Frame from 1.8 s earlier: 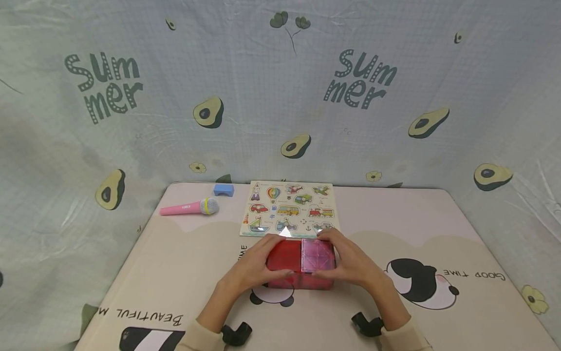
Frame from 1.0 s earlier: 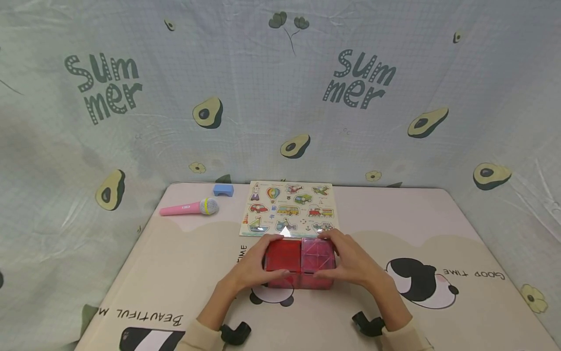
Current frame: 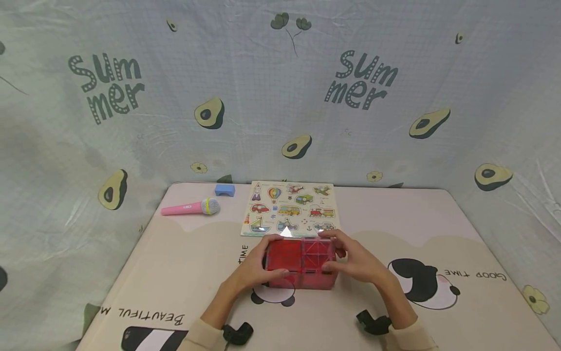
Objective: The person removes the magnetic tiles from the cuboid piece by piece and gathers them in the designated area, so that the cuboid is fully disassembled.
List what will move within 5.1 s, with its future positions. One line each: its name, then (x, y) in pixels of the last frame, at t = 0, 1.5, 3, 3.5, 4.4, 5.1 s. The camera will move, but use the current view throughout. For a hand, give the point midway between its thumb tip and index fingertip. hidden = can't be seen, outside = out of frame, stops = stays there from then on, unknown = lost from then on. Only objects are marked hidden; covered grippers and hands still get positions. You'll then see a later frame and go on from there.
pink square magnetic tile: (318, 254) (343, 215) (356, 202) stops
right hand: (317, 250) (346, 217) (363, 201) (360, 203) (361, 200) (352, 196)

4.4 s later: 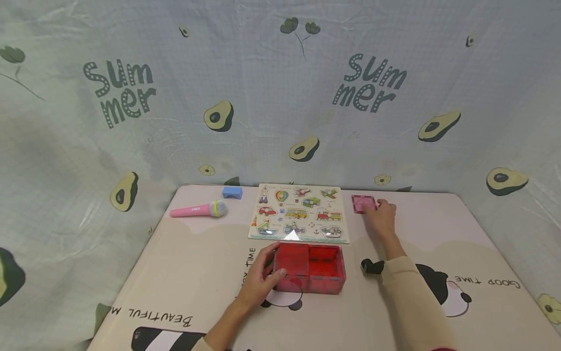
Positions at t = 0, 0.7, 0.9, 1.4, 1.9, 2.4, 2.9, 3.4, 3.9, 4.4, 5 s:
right hand: (369, 203) (360, 200) (358, 199) (351, 204) (345, 218) (341, 231) (337, 247) (334, 257) stops

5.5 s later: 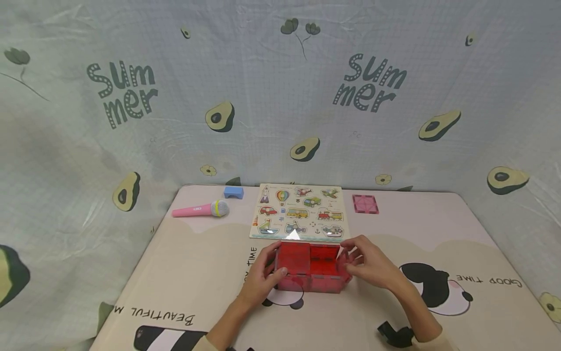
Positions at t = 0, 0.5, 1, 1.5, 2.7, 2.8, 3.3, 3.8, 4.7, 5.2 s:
pink square magnetic tile: (345, 266) (347, 268) (350, 269) (351, 270) (357, 259) (359, 255) (374, 234) (389, 220) (398, 210) (396, 208)
right hand: (339, 256) (347, 258) (353, 262) (354, 266) (360, 253) (363, 251) (382, 236) (397, 224) (405, 214) (406, 212)

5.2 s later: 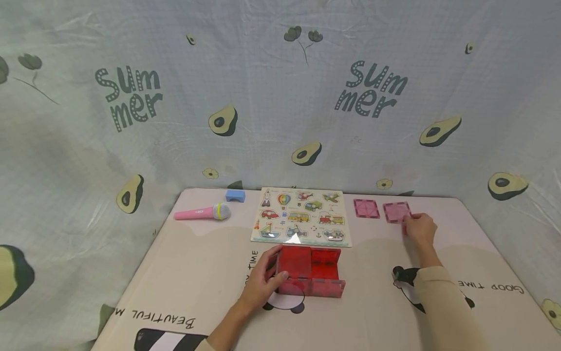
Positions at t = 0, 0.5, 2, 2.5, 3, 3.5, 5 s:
right hand: (407, 217) (406, 217) (408, 215) (400, 212) (395, 211) (383, 212) (338, 258)

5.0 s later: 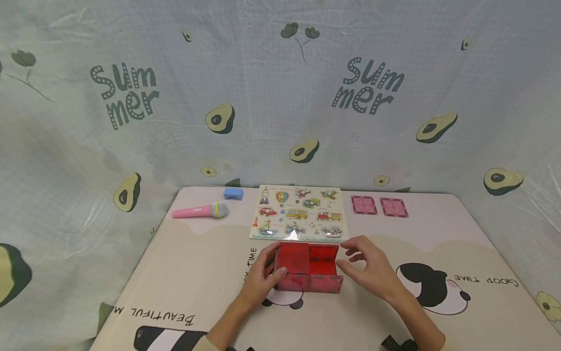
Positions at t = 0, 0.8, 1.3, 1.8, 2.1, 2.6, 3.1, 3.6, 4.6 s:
pink square magnetic tile: (326, 284) (326, 283) (326, 283) (326, 283) (326, 284) (326, 287) (332, 289) (337, 284) (358, 264)
right hand: (336, 254) (325, 278) (328, 283) (330, 283) (330, 284) (330, 290) (337, 289) (341, 283) (364, 264)

